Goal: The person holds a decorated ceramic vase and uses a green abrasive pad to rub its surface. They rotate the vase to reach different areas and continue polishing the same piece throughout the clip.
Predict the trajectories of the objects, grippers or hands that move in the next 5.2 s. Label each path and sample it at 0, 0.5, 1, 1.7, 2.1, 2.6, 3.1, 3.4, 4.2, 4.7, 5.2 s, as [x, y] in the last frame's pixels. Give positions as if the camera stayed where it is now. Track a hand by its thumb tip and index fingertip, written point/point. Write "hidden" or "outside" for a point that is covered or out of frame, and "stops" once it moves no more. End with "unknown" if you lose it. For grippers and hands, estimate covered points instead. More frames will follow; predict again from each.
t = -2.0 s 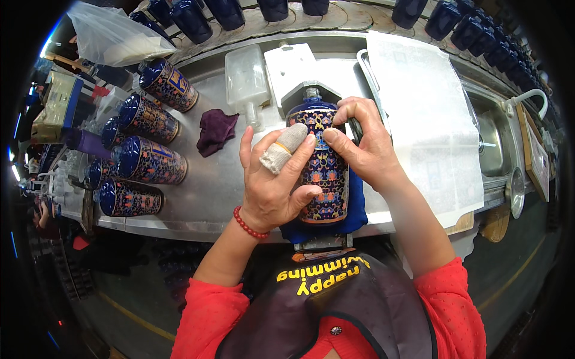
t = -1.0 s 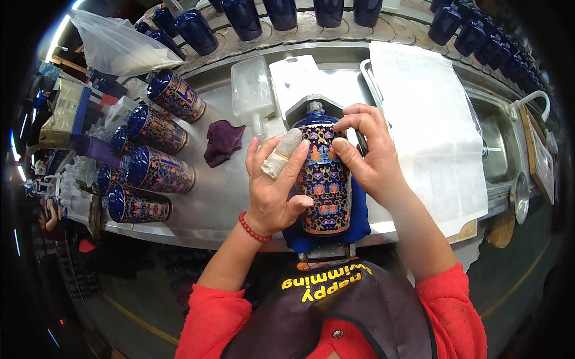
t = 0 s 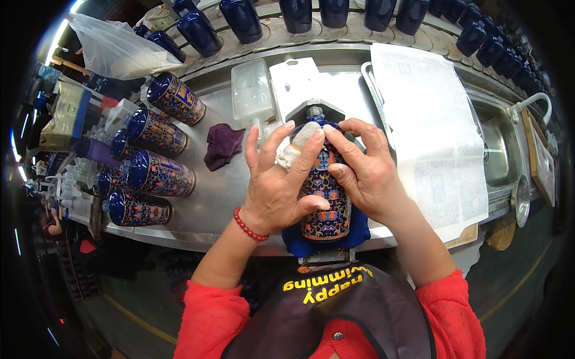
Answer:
left hand: [333, 207]/[316, 134] [328, 201]/[310, 135] [336, 215]/[319, 140] [327, 233]/[303, 160] [332, 237]/[302, 184] [326, 237]/[301, 163] [330, 204]/[308, 140] unknown
right hand: [331, 168]/[329, 131] [334, 171]/[331, 134] [341, 181]/[347, 134] [336, 176]/[335, 135] [335, 170]/[335, 125] [339, 185]/[339, 141] [338, 179]/[335, 138] [337, 175]/[335, 134] [338, 181]/[341, 135] [340, 187]/[343, 140] [337, 200]/[331, 161]

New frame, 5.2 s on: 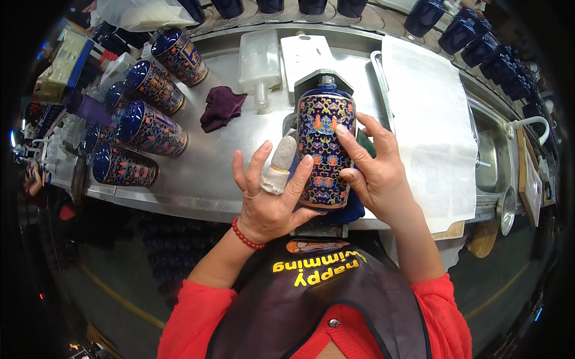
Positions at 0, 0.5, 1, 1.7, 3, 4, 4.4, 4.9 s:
flat green pad: [365, 144] [365, 144] [365, 144] [365, 144] [326, 193] [359, 197] [330, 213] [367, 160]
left hand: [326, 210]/[308, 159] [326, 215]/[305, 154] [316, 227]/[308, 151] [319, 175]/[313, 105] [321, 204]/[291, 151] [323, 225]/[322, 194] [319, 212]/[301, 167] [321, 221]/[302, 144]
right hand: [338, 171]/[337, 130] [341, 181]/[340, 140] [340, 175]/[333, 134] [342, 141]/[337, 102] [341, 198]/[331, 194] [354, 197]/[357, 188] [339, 219]/[336, 215] [358, 160]/[358, 150]

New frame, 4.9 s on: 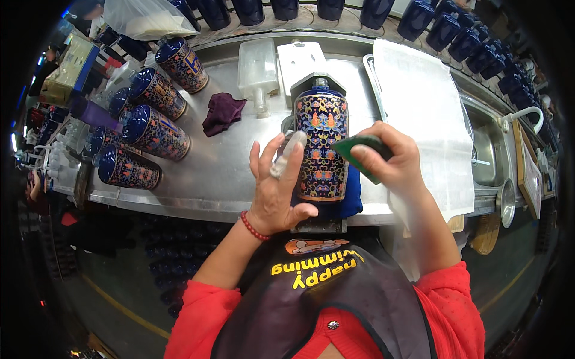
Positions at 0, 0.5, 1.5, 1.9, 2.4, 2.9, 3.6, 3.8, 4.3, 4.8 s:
flat green pad: [361, 154] [361, 153] [359, 154] [359, 154] [359, 155] [359, 155] [361, 140] hidden hidden hidden
left hand: [320, 214]/[300, 142] [324, 203]/[310, 136] [329, 200]/[316, 144] [330, 200]/[313, 140] [351, 215]/[335, 153] [334, 198]/[314, 144] [326, 187]/[312, 145] [327, 188]/[314, 145] [329, 189]/[317, 148] [330, 188]/[318, 148]
right hand: [353, 154]/[353, 145] [354, 142]/[356, 142] [353, 142]/[354, 140] [353, 143]/[355, 140] [353, 143]/[355, 143] [353, 143]/[355, 143] [346, 138]/[347, 128] [335, 137]/[342, 127] stops

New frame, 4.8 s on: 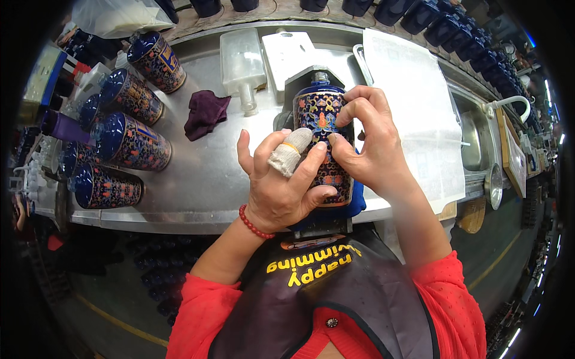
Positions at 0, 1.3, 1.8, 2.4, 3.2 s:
flat green pad: hidden [363, 86] [360, 129] hidden hidden
left hand: [337, 192]/[320, 149] [334, 187]/[307, 118] [331, 180]/[315, 121] [331, 182]/[314, 119] [330, 188]/[316, 125]
right hand: [337, 136]/[344, 123] [351, 95]/[353, 79] [352, 147]/[335, 120] [354, 144]/[336, 117] [354, 143]/[336, 114]

